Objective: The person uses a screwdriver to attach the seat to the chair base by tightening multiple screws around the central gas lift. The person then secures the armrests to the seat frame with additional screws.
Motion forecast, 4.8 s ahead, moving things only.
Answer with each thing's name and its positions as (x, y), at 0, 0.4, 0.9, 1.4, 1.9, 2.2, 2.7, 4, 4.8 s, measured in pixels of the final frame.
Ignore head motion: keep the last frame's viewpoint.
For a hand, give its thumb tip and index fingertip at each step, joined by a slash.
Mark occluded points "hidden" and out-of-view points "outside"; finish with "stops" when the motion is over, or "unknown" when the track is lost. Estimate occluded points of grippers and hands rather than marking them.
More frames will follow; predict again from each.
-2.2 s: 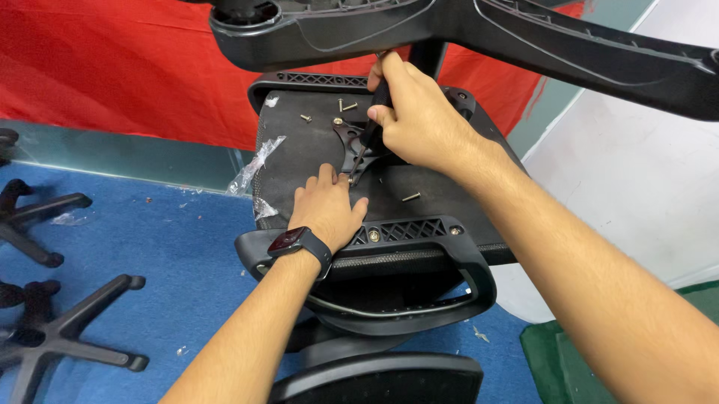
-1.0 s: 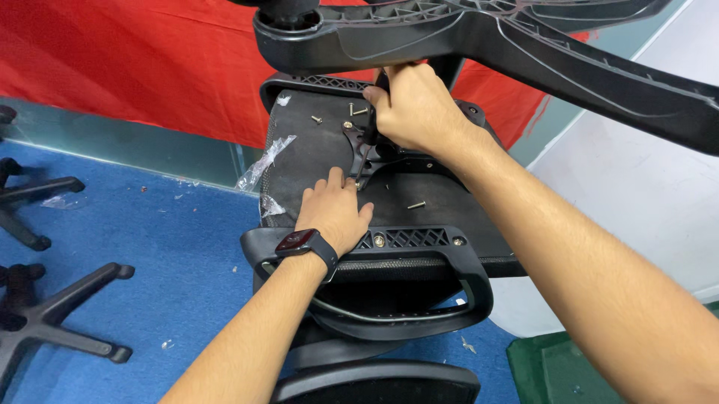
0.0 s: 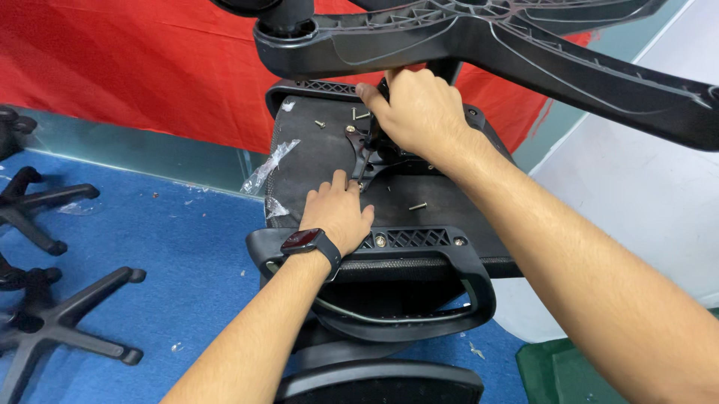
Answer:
black-handled screwdriver: (374, 135) (377, 129) (377, 123) (373, 125) (369, 125) (372, 123) (434, 161) (600, 251) (625, 257)
black office chair seat with wheeled base: (388, 180) (388, 180) (388, 180) (388, 180) (388, 180) (388, 180) (388, 180) (388, 180) (404, 163)
left hand: (369, 209)/(350, 186) (369, 208)/(351, 184) (366, 208)/(350, 183) (367, 208)/(350, 184) (365, 205)/(351, 184) (364, 203)/(351, 184) (355, 207)/(350, 184) (470, 273)/(460, 254) (430, 289)/(417, 281)
right hand: (365, 93)/(400, 107) (372, 91)/(397, 82) (372, 91)/(380, 85) (359, 96)/(386, 83) (365, 94)/(386, 71) (361, 110)/(385, 69) (444, 164)/(473, 164) (619, 240)/(646, 235) (642, 249)/(665, 245)

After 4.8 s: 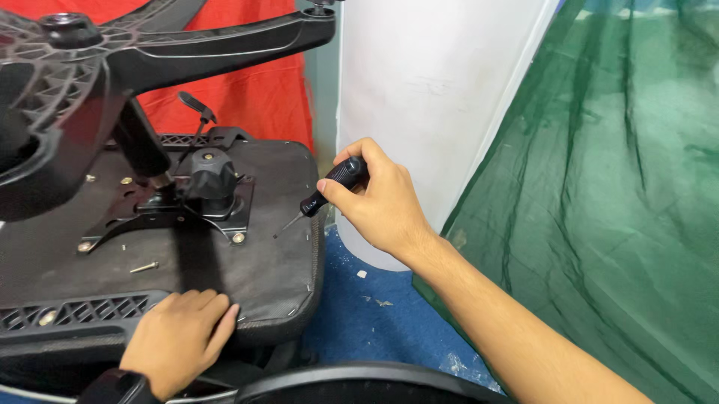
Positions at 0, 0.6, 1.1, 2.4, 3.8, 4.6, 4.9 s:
black-handled screwdriver: (320, 198) (310, 214) (279, 246) (270, 281) (261, 297) stops
black office chair seat with wheeled base: (163, 213) (158, 215) (159, 220) (182, 227) (141, 234) (135, 241) (135, 241)
silver screw: hidden hidden hidden hidden (214, 246) (202, 265) (201, 271)
left hand: (234, 315)/(219, 317) (242, 329)/(228, 331) (188, 309)/(124, 282) (150, 355)/(137, 304) (202, 256)/(197, 254) (199, 262)/(204, 264) (194, 273)/(202, 273)
right hand: (322, 185)/(341, 170) (325, 196)/(337, 187) (296, 262)/(288, 248) (277, 316)/(298, 314) (284, 315)/(285, 283) (286, 321)/(294, 297) (287, 315)/(294, 297)

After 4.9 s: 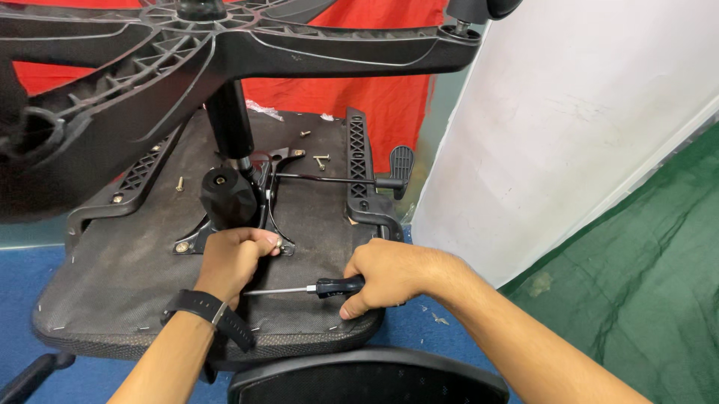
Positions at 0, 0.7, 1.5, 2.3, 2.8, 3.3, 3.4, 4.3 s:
black-handled screwdriver: (326, 287) (332, 278) (301, 201) (278, 204) (267, 203) (259, 208) (262, 203) (255, 196)
left hand: (271, 242)/(278, 243) (278, 244)/(277, 242) (283, 255)/(277, 245) stops
right hand: (350, 318)/(358, 299) (348, 307)/(368, 296) (297, 193)/(298, 159) (258, 195)/(284, 163) (235, 181)/(265, 159) (226, 162)/(240, 154) (223, 165)/(250, 152) (239, 156)/(244, 151)

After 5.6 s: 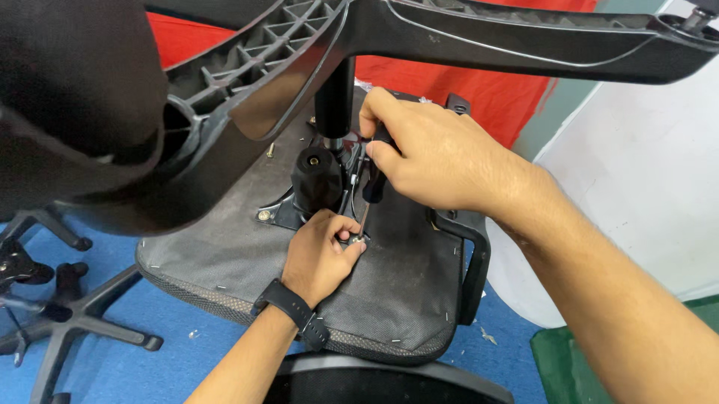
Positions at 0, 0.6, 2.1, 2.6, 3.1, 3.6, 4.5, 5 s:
black-handled screwdriver: (374, 183) (375, 180) (373, 186) (401, 185) (455, 211) (449, 217) (420, 226) (420, 236)
right hand: (369, 145)/(373, 131) (357, 146)/(379, 125) (370, 147)/(377, 131) (397, 153)/(419, 150) (498, 189)/(494, 207) (485, 210)/(482, 208) (435, 239)/(452, 226) (430, 253)/(442, 240)

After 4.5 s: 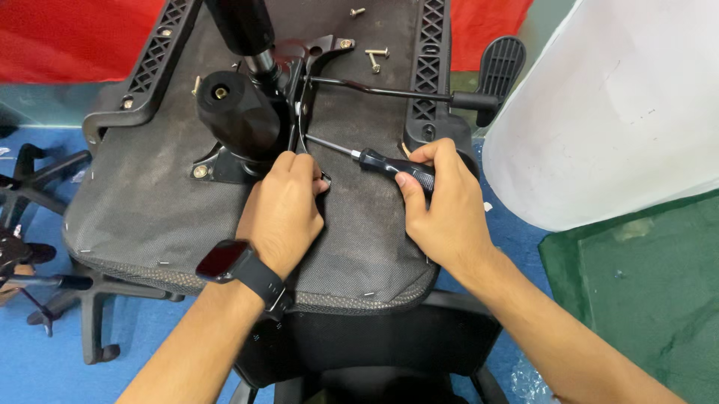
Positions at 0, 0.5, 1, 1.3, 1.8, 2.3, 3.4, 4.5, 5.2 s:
black-handled screwdriver: (380, 163) (378, 175) (343, 159) (339, 144) (382, 134) (381, 154) (381, 154) (371, 151) (332, 138)
black office chair seat with wheeled base: (261, 118) (267, 120) (276, 116) (274, 112) (274, 110) (271, 109) (276, 111) (259, 116) (259, 116)
left hand: (319, 185)/(309, 184) (317, 202)/(314, 182) (264, 199)/(225, 168) (242, 184)/(204, 152) (236, 173)/(192, 148) (230, 169)/(182, 151) (169, 167)/(101, 181) (242, 183)/(232, 179) (321, 190)/(313, 186)
right hand: (401, 176)/(419, 157) (394, 195)/(410, 176) (348, 201)/(360, 176) (341, 196)/(343, 179) (325, 168)/(343, 168) (284, 221)/(332, 166) (271, 189)/(327, 170) (366, 223)/(379, 164) (328, 90)/(327, 41)

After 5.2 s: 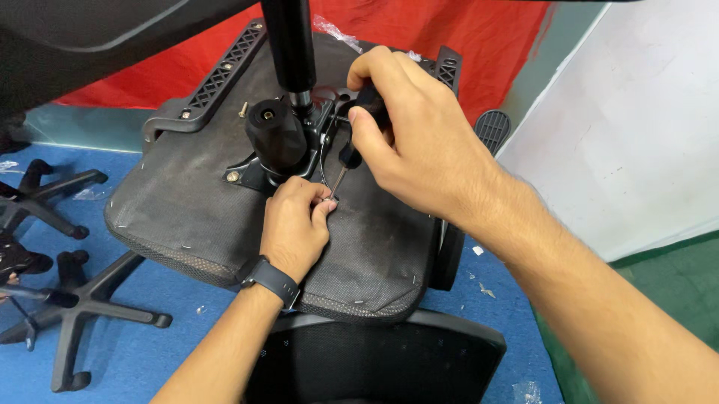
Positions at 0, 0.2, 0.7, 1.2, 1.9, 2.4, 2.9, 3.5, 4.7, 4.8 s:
black-handled screwdriver: (352, 151) (344, 150) (322, 150) (321, 148) (321, 147) (413, 151) (387, 206) (364, 170) (372, 218) (372, 218)
left hand: (333, 201)/(326, 197) (334, 202)/(326, 197) (334, 200)/(321, 199) (335, 202)/(323, 199) (334, 201)/(325, 198) (335, 201)/(325, 200) (340, 207)/(327, 209) (336, 203)/(328, 194) (297, 211)/(300, 202) (297, 211)/(300, 202)
right hand: (357, 112)/(361, 81) (346, 116)/(345, 86) (316, 116)/(304, 84) (282, 112)/(321, 79) (300, 95)/(324, 73) (431, 146)/(454, 137) (389, 245)/(402, 214) (361, 212)/(368, 180) (333, 212)/(312, 198) (338, 210)/(315, 196)

